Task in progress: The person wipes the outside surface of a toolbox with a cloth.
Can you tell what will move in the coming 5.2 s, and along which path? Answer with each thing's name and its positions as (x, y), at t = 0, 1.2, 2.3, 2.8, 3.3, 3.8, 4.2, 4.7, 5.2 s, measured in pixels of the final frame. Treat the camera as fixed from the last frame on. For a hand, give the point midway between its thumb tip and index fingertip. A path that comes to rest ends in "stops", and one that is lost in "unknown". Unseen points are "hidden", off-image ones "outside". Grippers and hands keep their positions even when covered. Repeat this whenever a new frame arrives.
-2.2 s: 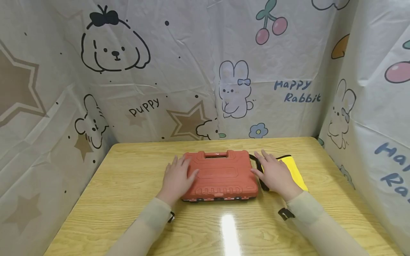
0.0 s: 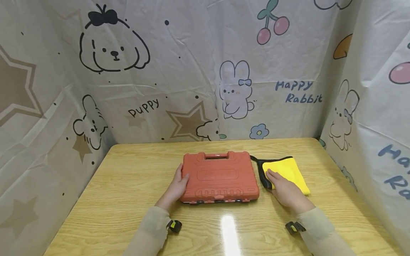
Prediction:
yellow cloth with black trim: (284, 175) (284, 175) (281, 170) (281, 171) (284, 172) (272, 164) (257, 157) (231, 145) (220, 148)
right hand: (262, 179) (264, 178) (268, 171) (269, 169) (279, 158) (268, 148) (251, 144) (229, 145) (202, 150)

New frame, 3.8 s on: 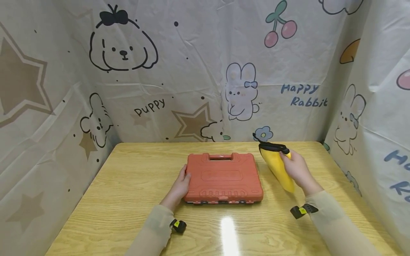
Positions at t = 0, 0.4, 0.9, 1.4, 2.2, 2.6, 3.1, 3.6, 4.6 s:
yellow cloth with black trim: (277, 166) (263, 158) (238, 146) (227, 149) (209, 153) (208, 154) (207, 163) (208, 170) (211, 183)
right hand: (273, 150) (256, 146) (234, 146) (207, 150) (190, 158) (190, 163) (189, 174) (189, 178) (192, 194)

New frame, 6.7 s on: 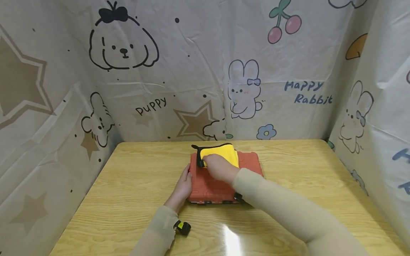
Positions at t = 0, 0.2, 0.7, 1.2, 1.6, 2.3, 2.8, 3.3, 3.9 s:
yellow cloth with black trim: (218, 155) (219, 152) (221, 150) (222, 158) (223, 170) (227, 185) (226, 181) (230, 166) (234, 154)
right hand: (201, 164) (202, 161) (204, 157) (204, 167) (205, 181) (211, 199) (213, 192) (216, 178) (219, 163)

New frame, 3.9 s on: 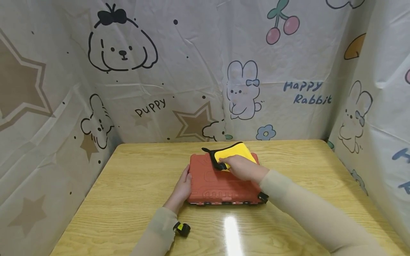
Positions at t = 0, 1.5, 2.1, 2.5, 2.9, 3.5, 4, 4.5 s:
yellow cloth with black trim: (234, 155) (238, 165) (239, 181) (241, 190) (244, 192) (248, 176) (249, 164) (251, 155)
right hand: (218, 164) (219, 172) (221, 191) (225, 201) (229, 201) (230, 183) (231, 170) (234, 160)

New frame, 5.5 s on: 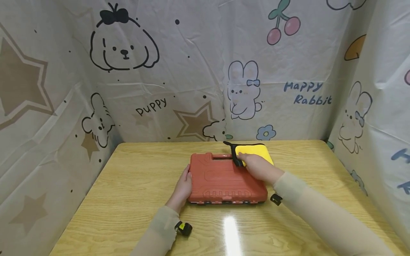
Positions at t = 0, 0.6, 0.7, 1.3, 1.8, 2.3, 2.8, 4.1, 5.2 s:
yellow cloth with black trim: (252, 154) (255, 169) (255, 172) (259, 186) (262, 196) (264, 195) (261, 187) (261, 158) (253, 151)
right hand: (234, 158) (237, 176) (238, 179) (241, 195) (246, 204) (247, 203) (246, 194) (243, 164) (244, 156)

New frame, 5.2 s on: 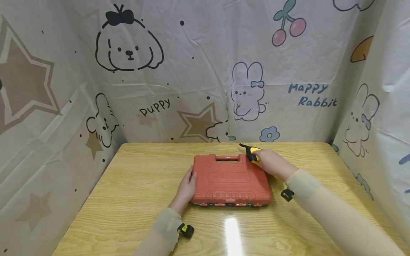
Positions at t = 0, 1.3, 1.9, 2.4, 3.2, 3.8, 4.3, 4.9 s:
yellow cloth with black trim: (256, 153) (212, 145) (202, 153) (207, 153) (214, 152) (223, 152) (231, 152) (239, 150)
right hand: (247, 157) (207, 141) (197, 151) (204, 153) (209, 152) (219, 152) (227, 151) (232, 150)

